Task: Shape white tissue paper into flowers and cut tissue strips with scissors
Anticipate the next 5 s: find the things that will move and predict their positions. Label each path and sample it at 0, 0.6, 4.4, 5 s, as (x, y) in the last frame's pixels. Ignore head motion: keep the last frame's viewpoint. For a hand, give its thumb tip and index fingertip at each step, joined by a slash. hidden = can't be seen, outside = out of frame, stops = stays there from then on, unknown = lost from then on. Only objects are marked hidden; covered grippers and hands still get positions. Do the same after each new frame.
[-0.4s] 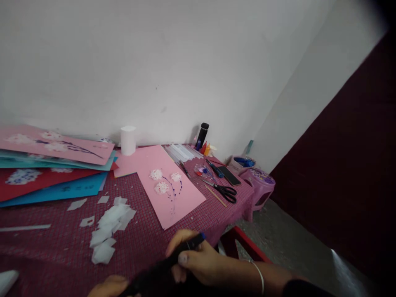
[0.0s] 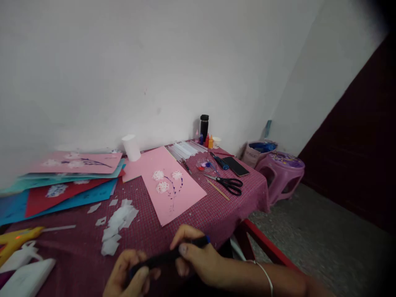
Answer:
black marker with blue end: (168, 257) (216, 253) (200, 154) (200, 154)
blue paintbrush: hidden hidden (200, 153) (192, 165)
left hand: (156, 248)/(148, 248) (197, 273)/(193, 287) unknown
right hand: (181, 240)/(175, 243) (223, 239)/(221, 245) (205, 147)/(202, 152) (196, 158)/(193, 164)

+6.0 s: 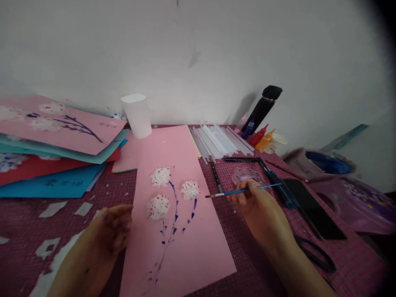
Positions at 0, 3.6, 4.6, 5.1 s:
blue paintbrush: (241, 191) (233, 192) (248, 188) (256, 185)
left hand: (116, 208)/(134, 210) (48, 250)/(47, 252) unknown
right hand: (250, 183)/(245, 188) (237, 194)/(236, 190) unknown

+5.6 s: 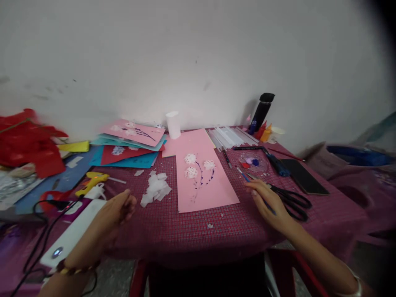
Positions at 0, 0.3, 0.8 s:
blue paintbrush: (255, 189) (257, 196) (257, 198)
left hand: (132, 192)/(133, 205) (137, 193)/(139, 193) (152, 192)/(150, 192)

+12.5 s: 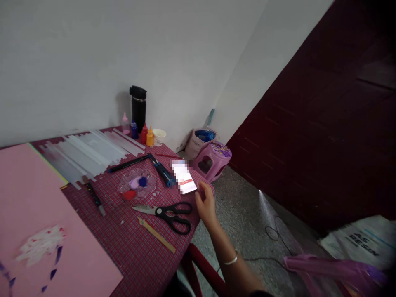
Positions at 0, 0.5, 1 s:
right hand: (198, 196)/(197, 184) outside outside

